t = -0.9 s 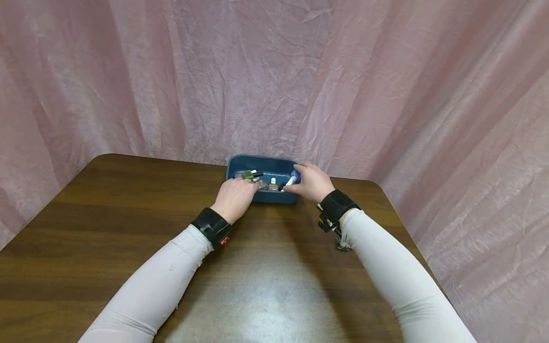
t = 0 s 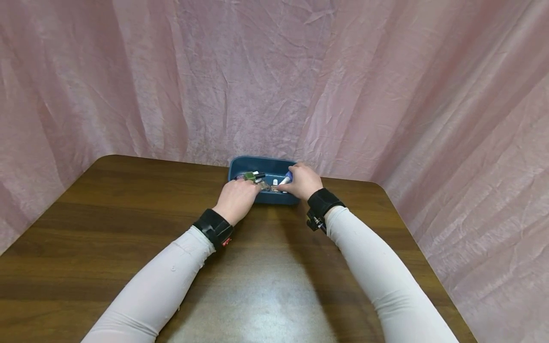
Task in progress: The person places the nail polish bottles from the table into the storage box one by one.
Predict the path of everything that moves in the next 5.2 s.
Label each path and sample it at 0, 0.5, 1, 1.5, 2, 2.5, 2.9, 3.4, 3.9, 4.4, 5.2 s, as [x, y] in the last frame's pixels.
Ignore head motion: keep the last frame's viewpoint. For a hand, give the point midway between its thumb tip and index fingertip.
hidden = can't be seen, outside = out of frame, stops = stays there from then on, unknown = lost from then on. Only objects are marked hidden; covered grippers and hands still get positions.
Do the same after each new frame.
right hand: [280, 178] [278, 180] [277, 183] [276, 184] [275, 187] [275, 185] [275, 183] [276, 177] [281, 173] [289, 174] [309, 186]

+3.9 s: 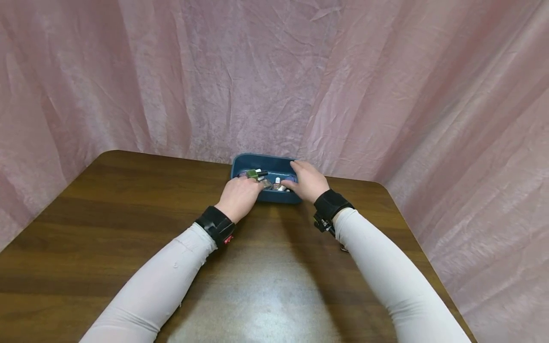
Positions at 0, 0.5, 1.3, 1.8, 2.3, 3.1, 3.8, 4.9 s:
right hand: [284, 172] [292, 173] [312, 186] [323, 194] [329, 201] [327, 212] stops

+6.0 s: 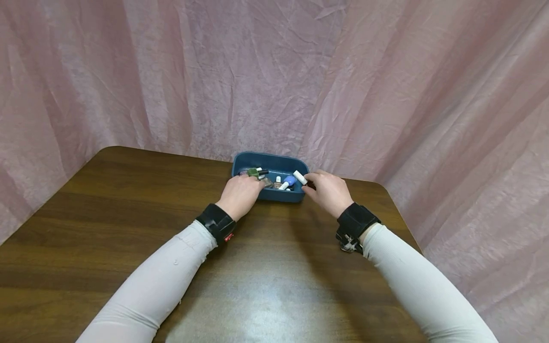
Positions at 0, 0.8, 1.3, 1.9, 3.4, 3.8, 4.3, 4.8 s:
dark red nail polish bottle with white cap: [304, 181] [283, 170] [279, 171] [279, 174] [281, 177] [284, 182] hidden hidden
right hand: [300, 185] [280, 174] [277, 173] [276, 177] [278, 182] stops

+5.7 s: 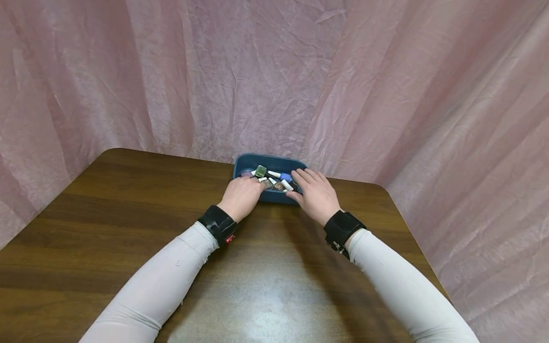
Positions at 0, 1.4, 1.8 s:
right hand: [287, 183] [318, 202] unknown

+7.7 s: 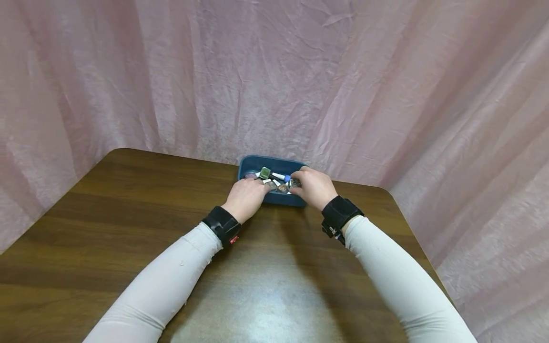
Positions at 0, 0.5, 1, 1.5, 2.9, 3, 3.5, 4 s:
silver glitter nail polish bottle: [295, 183] [287, 182] [282, 181] [281, 183] [280, 185] [281, 185] [280, 186] hidden
right hand: [287, 184] [280, 183] [275, 184] [274, 186] stops

